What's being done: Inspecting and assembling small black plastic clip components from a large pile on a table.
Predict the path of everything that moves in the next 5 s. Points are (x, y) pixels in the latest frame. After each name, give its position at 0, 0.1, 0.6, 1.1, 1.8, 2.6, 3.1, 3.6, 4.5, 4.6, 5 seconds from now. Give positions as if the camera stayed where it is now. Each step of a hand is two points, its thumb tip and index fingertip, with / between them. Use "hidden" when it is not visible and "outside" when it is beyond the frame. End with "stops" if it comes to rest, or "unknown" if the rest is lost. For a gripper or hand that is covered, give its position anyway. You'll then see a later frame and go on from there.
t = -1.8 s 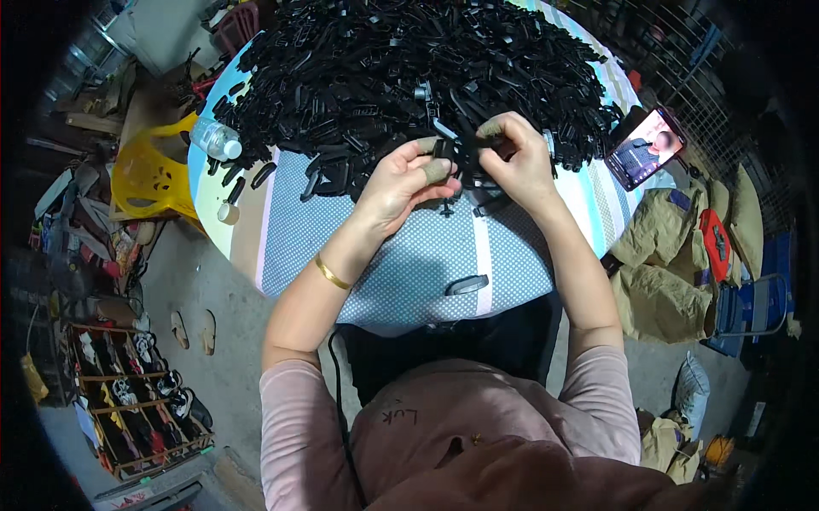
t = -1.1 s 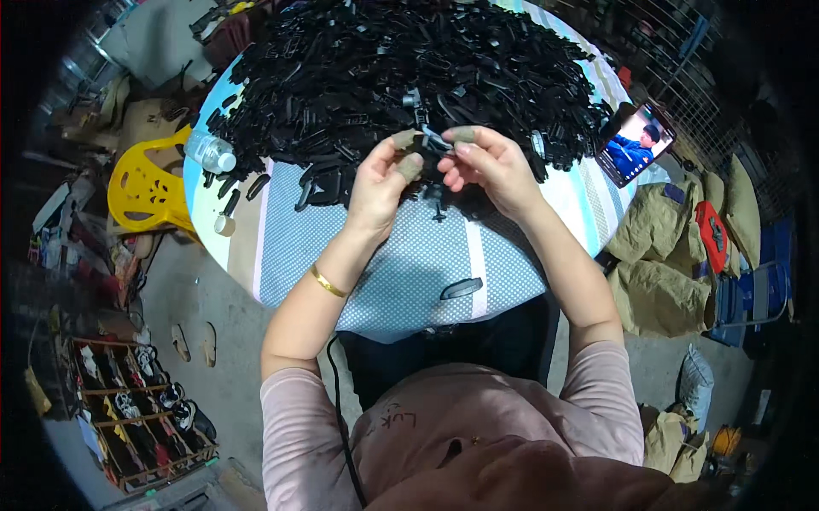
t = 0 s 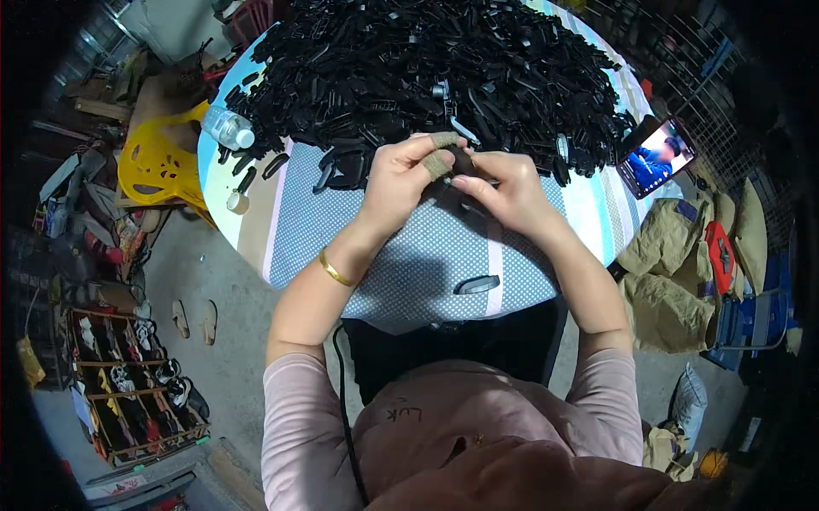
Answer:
black plastic clip: (458, 162) (463, 178) (468, 263) stops
black plastic clip: hidden hidden hidden hidden (495, 146) (469, 152) (468, 157) (460, 163) (455, 251) stops
black plastic clip: hidden hidden hidden hidden hidden hidden hidden hidden hidden (487, 157) (464, 148)
left hand: (448, 160)/(461, 147) (453, 178)/(467, 166) (431, 165)/(433, 144) (431, 158)/(438, 151) (439, 185)/(451, 158) (460, 162)/(461, 139) (454, 159)/(458, 140) (447, 160)/(460, 144) (415, 202)/(425, 177) (428, 190)/(431, 170) (461, 159)/(448, 147)
right hand: (459, 186)/(462, 171) (469, 198)/(467, 181) (473, 183)/(468, 167) (498, 137)/(486, 123) (497, 128)/(488, 124) (477, 149)/(466, 146) (474, 156)/(473, 151) (452, 183)/(456, 167) (491, 179)/(477, 149) (487, 168)/(479, 144) (480, 147)/(473, 138)

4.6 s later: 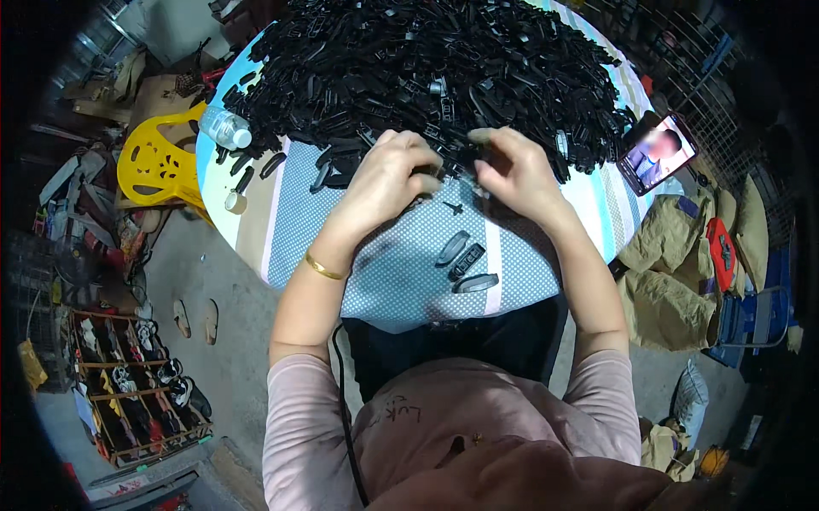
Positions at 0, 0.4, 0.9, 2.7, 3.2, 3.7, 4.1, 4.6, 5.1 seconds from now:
black plastic clip: (484, 153) (461, 145) (453, 145) (434, 250) stops
black plastic clip: hidden hidden hidden (489, 150) (470, 140) (461, 151) (458, 159) (455, 169) (472, 255)
left hand: (425, 187)/(428, 168) (457, 156)/(445, 144) (448, 157)/(448, 131) (449, 163)/(446, 136) (450, 155)/(448, 128) (453, 162)/(450, 132) (445, 151)/(455, 127) (447, 162)/(458, 148) (438, 164)/(442, 142)
right hand: (485, 165)/(476, 141) (477, 144)/(470, 135) (463, 161)/(465, 137) (489, 154)/(481, 126) (489, 139)/(474, 121) (471, 153)/(465, 144) (452, 180)/(456, 168) (463, 191)/(468, 167) (482, 171)/(481, 148)

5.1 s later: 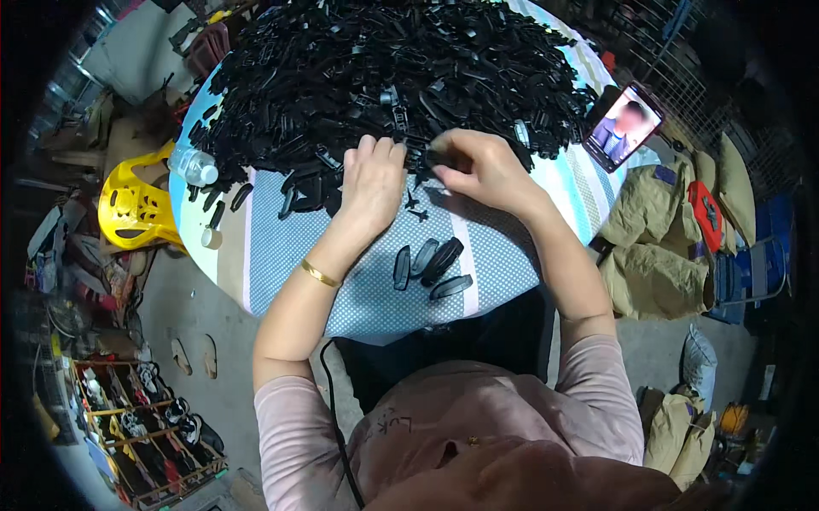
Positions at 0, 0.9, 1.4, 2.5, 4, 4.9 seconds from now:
black plastic clip: (435, 158) (415, 158) (409, 153) (410, 172) (415, 241) (415, 241)
right hand: (442, 174)/(439, 151) (415, 171)/(411, 146) (420, 172)/(418, 148) (402, 196)/(414, 179) (422, 175)/(418, 152) (416, 179)/(420, 157)

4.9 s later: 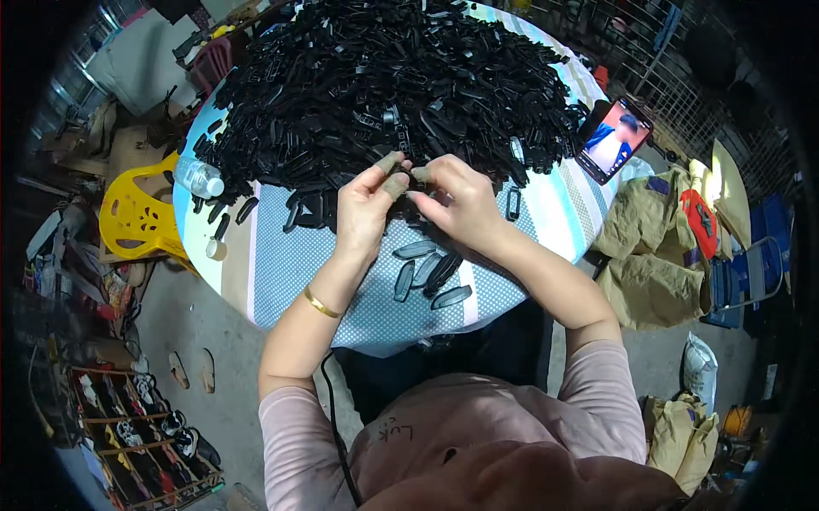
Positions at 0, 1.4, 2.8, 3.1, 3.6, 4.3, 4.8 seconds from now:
black plastic clip: (415, 183) (415, 234) stops
black plastic clip: hidden hidden (409, 156) (412, 173) (413, 174) (415, 177) (409, 205)
left hand: (401, 176)/(400, 156) (399, 186)/(400, 163) (404, 170)/(398, 144) (403, 175)/(406, 152) (415, 182)/(404, 161) (400, 173)/(408, 156) (397, 208)/(397, 188)
right hand: (416, 194)/(419, 174) (450, 183)/(447, 170) (422, 175)/(409, 165) (422, 179)/(411, 177) (423, 171)/(412, 163) (409, 199)/(413, 191) (439, 230)/(445, 205)

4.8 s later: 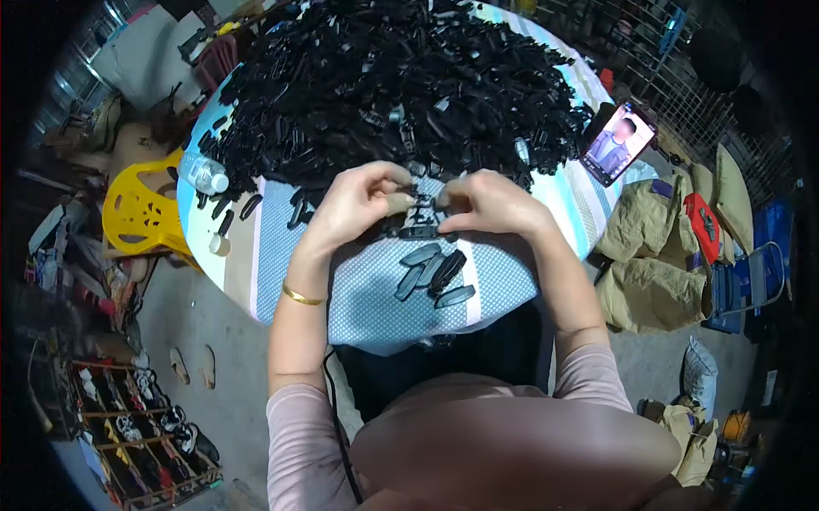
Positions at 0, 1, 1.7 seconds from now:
black plastic clip: (415, 203) (403, 253) (403, 253)
left hand: (403, 205)/(403, 186) (402, 203)/(405, 192) (409, 174)/(407, 148)
right hand: (444, 228)/(451, 204) (441, 192)/(430, 166) (430, 184)/(425, 157)

